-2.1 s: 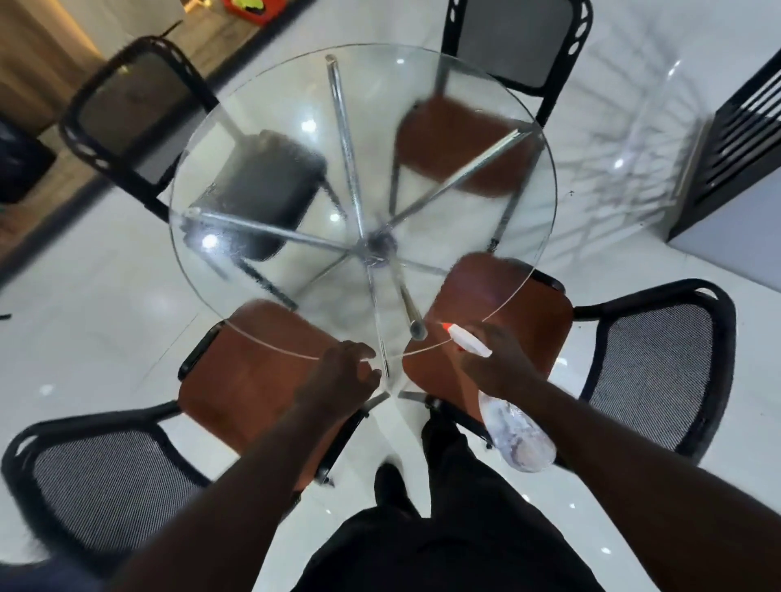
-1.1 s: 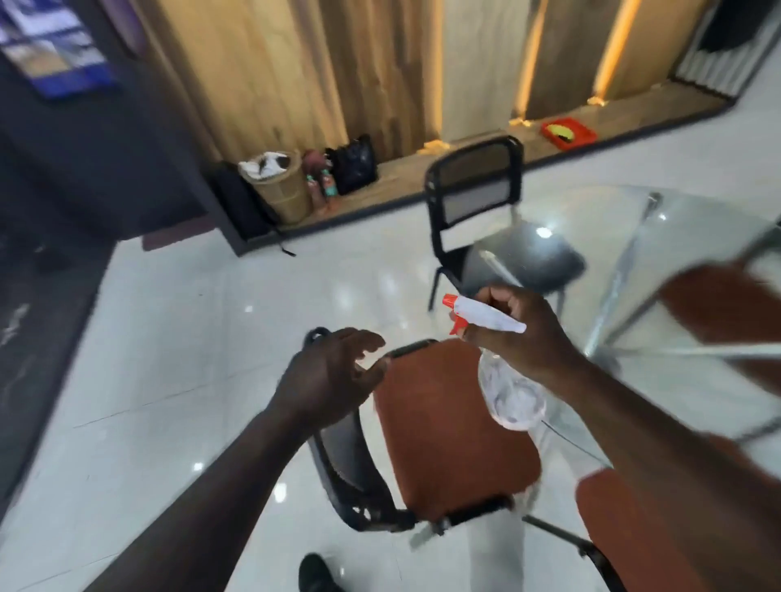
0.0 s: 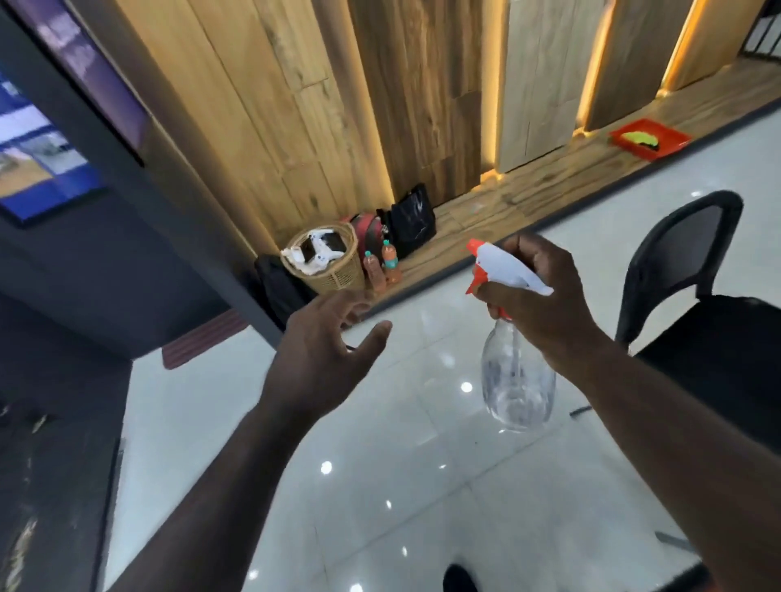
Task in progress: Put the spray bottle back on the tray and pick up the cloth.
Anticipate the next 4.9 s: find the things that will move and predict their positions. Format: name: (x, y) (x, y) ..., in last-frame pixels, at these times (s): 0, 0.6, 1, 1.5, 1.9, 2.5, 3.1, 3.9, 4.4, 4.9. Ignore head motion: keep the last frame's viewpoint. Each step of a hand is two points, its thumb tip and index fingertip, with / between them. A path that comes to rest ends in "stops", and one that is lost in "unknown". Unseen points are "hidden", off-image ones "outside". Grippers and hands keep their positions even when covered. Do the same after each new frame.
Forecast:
clear spray bottle with white and red trigger: (514, 352) (540, 94) (641, 40) outside outside outside (681, 68) (644, 117) stops
yellow cloth with black trim: (642, 139) (642, 139) (642, 139) (642, 139) (642, 139) (642, 139) (642, 139) (642, 139) (653, 135) (708, 10)
left hand: (393, 311)/(376, 285) (489, 70)/(490, 45) (600, 10)/outside outside outside outside/(702, 6) (684, 69)/(674, 76) (668, 110)/(661, 115) (675, 122)/(668, 129) (703, 6)/(697, 9)
right hand: (476, 273)/(494, 264) (531, 21)/(541, 22) outside outside outside outside (686, 55)/(686, 56) (654, 109)/(660, 110) (657, 130)/(649, 134) (721, 10)/(705, 13)

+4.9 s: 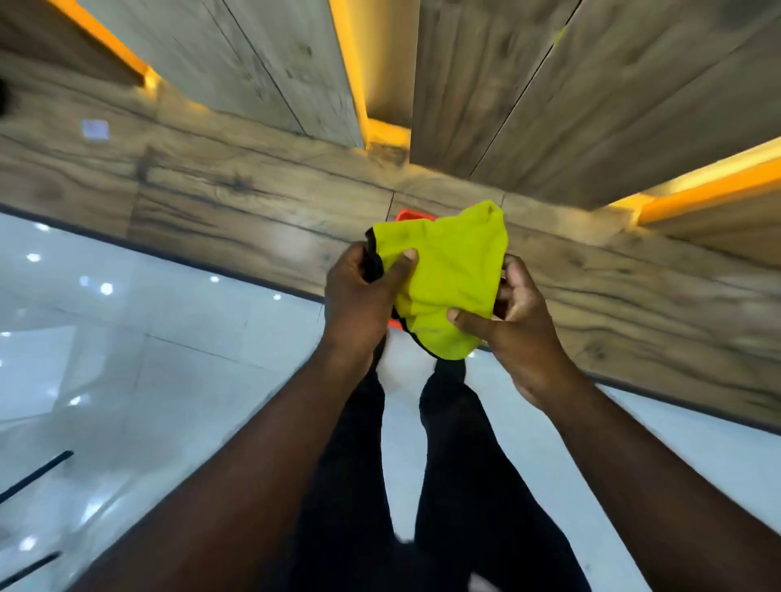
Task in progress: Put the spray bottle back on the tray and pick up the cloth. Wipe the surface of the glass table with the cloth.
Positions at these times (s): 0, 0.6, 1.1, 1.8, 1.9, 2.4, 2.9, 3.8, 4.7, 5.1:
yellow cloth with black trim: (444, 278) (196, 453) outside outside outside outside outside outside outside outside
right hand: (444, 318)/(472, 263) (217, 444)/(268, 314) unknown

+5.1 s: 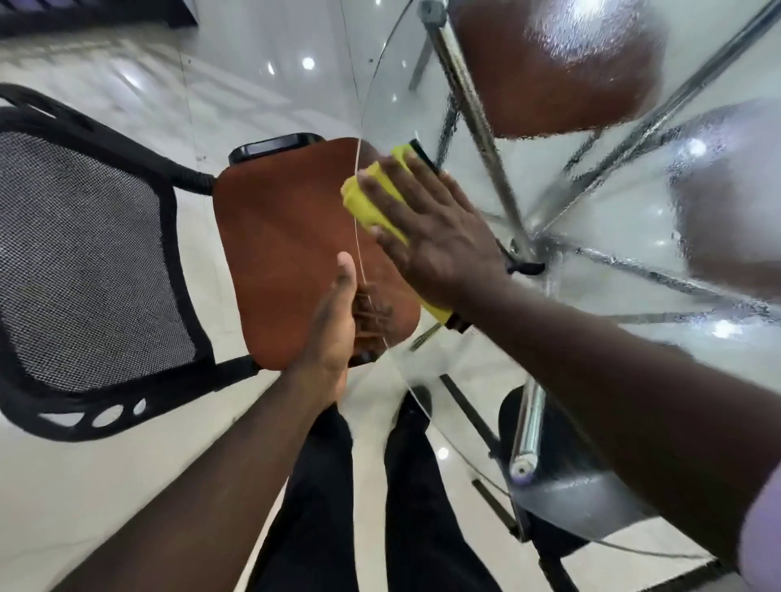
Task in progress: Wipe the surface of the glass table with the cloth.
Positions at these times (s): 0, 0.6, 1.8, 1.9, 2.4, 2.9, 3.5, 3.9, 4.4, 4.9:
yellow cloth with black trim: (405, 229) (412, 139) (486, 26) (535, 78) (519, 7) (553, 81) (638, 240) (626, 245) (640, 259) (658, 342)
left hand: (341, 251)/(381, 287) (369, 237)/(378, 251) (442, 197)/(407, 140) (441, 197)/(408, 138) (441, 199)/(410, 138) (444, 197)/(412, 139) (463, 218)/(447, 154) (462, 219)/(449, 157) (462, 220)/(450, 157) (476, 236)/(459, 164)
right hand: (385, 222)/(380, 168) (396, 122)/(387, 75) (474, 9)/outside (505, 45)/outside outside (541, 49)/(541, 8) (626, 196)/(664, 162) (602, 228)/(609, 182) (630, 242)/(655, 200) (662, 313)/(712, 287)

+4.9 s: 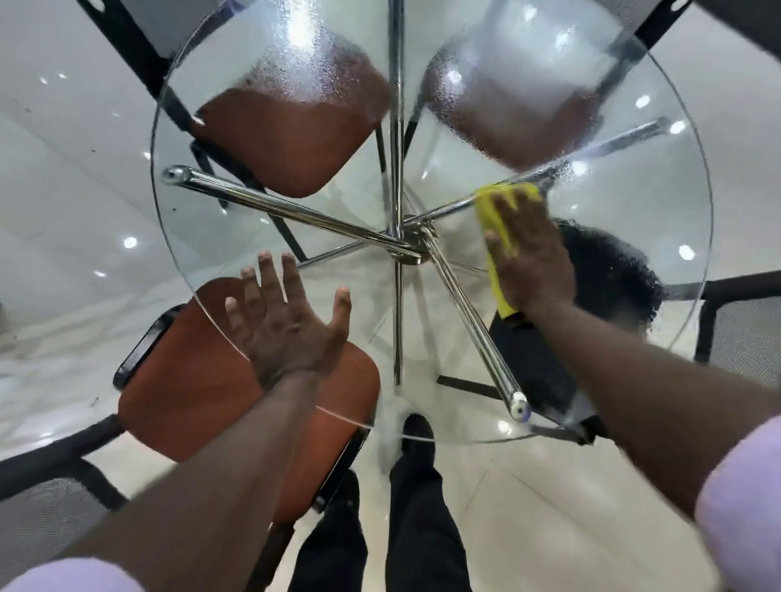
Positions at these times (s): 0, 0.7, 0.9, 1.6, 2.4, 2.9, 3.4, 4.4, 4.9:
yellow cloth with black trim: (510, 249) (485, 371) (566, 340) (564, 291) (583, 227) (615, 287) (664, 274) (660, 143) (709, 234)
left hand: (338, 290)/(283, 254) (401, 342)/(404, 282) (402, 342)/(403, 283) (479, 294)/(460, 237) (475, 248)/(453, 195) (497, 252)/(473, 192) (589, 254)/(573, 203) (581, 261)/(571, 206) (552, 326)/(541, 268)
right hand: (493, 231)/(504, 190) (464, 362)/(469, 317) (559, 332)/(575, 295) (542, 295)/(534, 254) (554, 222)/(561, 182) (587, 277)/(590, 240) (648, 269)/(647, 230) (650, 137)/(635, 110) (698, 220)/(731, 194)

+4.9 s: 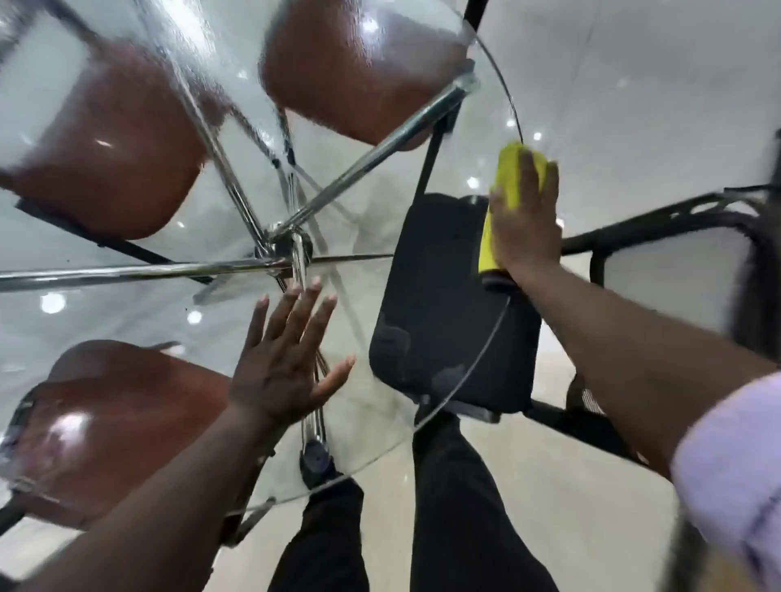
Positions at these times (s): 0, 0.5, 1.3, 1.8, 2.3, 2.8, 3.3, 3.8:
yellow cloth with black trim: (512, 210) (457, 351) (491, 328) (520, 235) (511, 126) (666, 294) outside hidden
left hand: (346, 358)/(325, 296) (304, 418)/(291, 351) (309, 405)/(298, 341) (437, 319)/(418, 257) (456, 306)/(430, 242) (619, 307)/(549, 258) outside outside
right hand: (494, 198)/(527, 158) (446, 330)/(492, 304) (467, 308)/(489, 262) (517, 224)/(529, 179) (511, 120)/(513, 73) (665, 255)/(677, 189) unknown

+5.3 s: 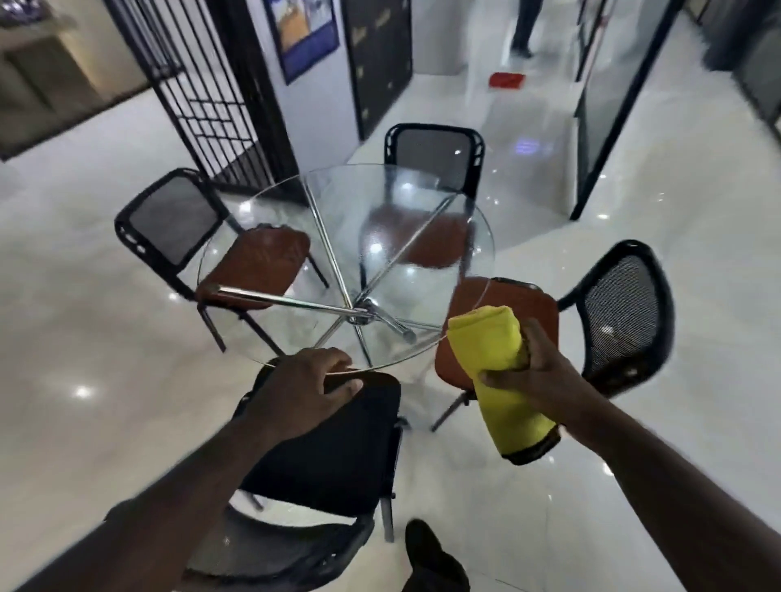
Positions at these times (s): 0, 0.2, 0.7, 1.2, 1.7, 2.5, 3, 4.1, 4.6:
yellow cloth with black trim: (500, 381) (468, 348) (394, 306) (426, 301) (421, 292) (359, 246) (354, 254) (418, 314) (461, 251)
left hand: (363, 382)/(355, 365) (353, 350)/(343, 341) (352, 342)/(338, 336) (360, 318)/(340, 300) (360, 319)/(338, 301) (360, 320)/(338, 303) (360, 319)/(339, 303) (377, 317)/(360, 293) (399, 289)/(387, 264)
right hand: (476, 384)/(499, 344) (445, 343)/(465, 311) (379, 316)/(387, 283) (417, 314)/(401, 301) (405, 300)/(390, 291) (346, 255)/(336, 245) (342, 256)/(334, 244) (422, 319)/(406, 304) (452, 252)/(445, 236)

